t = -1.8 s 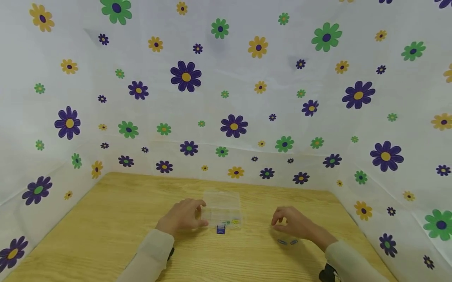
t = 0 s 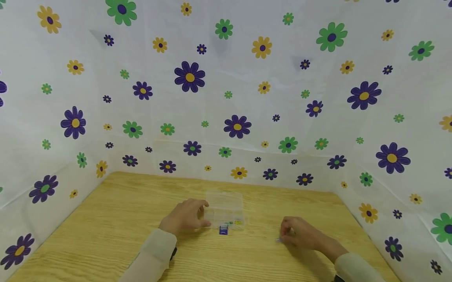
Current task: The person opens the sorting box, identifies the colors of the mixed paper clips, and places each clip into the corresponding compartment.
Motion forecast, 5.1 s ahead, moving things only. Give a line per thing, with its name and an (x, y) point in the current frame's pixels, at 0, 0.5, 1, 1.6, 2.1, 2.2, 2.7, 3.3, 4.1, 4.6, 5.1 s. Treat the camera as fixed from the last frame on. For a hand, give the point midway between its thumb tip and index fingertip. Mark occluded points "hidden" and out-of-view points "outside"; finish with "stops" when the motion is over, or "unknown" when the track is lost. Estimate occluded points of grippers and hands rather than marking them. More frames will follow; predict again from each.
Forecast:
blue paper clip: (279, 240) (266, 226) (248, 212) (238, 214) (237, 215) (236, 215) (238, 220) stops
blue paper clip: (297, 244) (297, 244) (297, 244) (297, 244) (297, 244) (297, 244) (297, 244) (297, 244) (297, 245) (293, 241) (276, 229)
right hand: (280, 235) (268, 222) (251, 211) (243, 212) (241, 213) (241, 213) (244, 212) (267, 220) (296, 239) (293, 237) (277, 226)

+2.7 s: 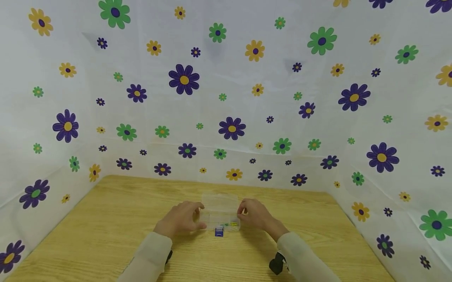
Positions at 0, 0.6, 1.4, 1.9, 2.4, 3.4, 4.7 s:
blue paper clip: (292, 243) (292, 243) (291, 244) (288, 241) (271, 230) (239, 219) hidden
right hand: (239, 214) (262, 220) (291, 238) (288, 237) (272, 226) (244, 215) unknown

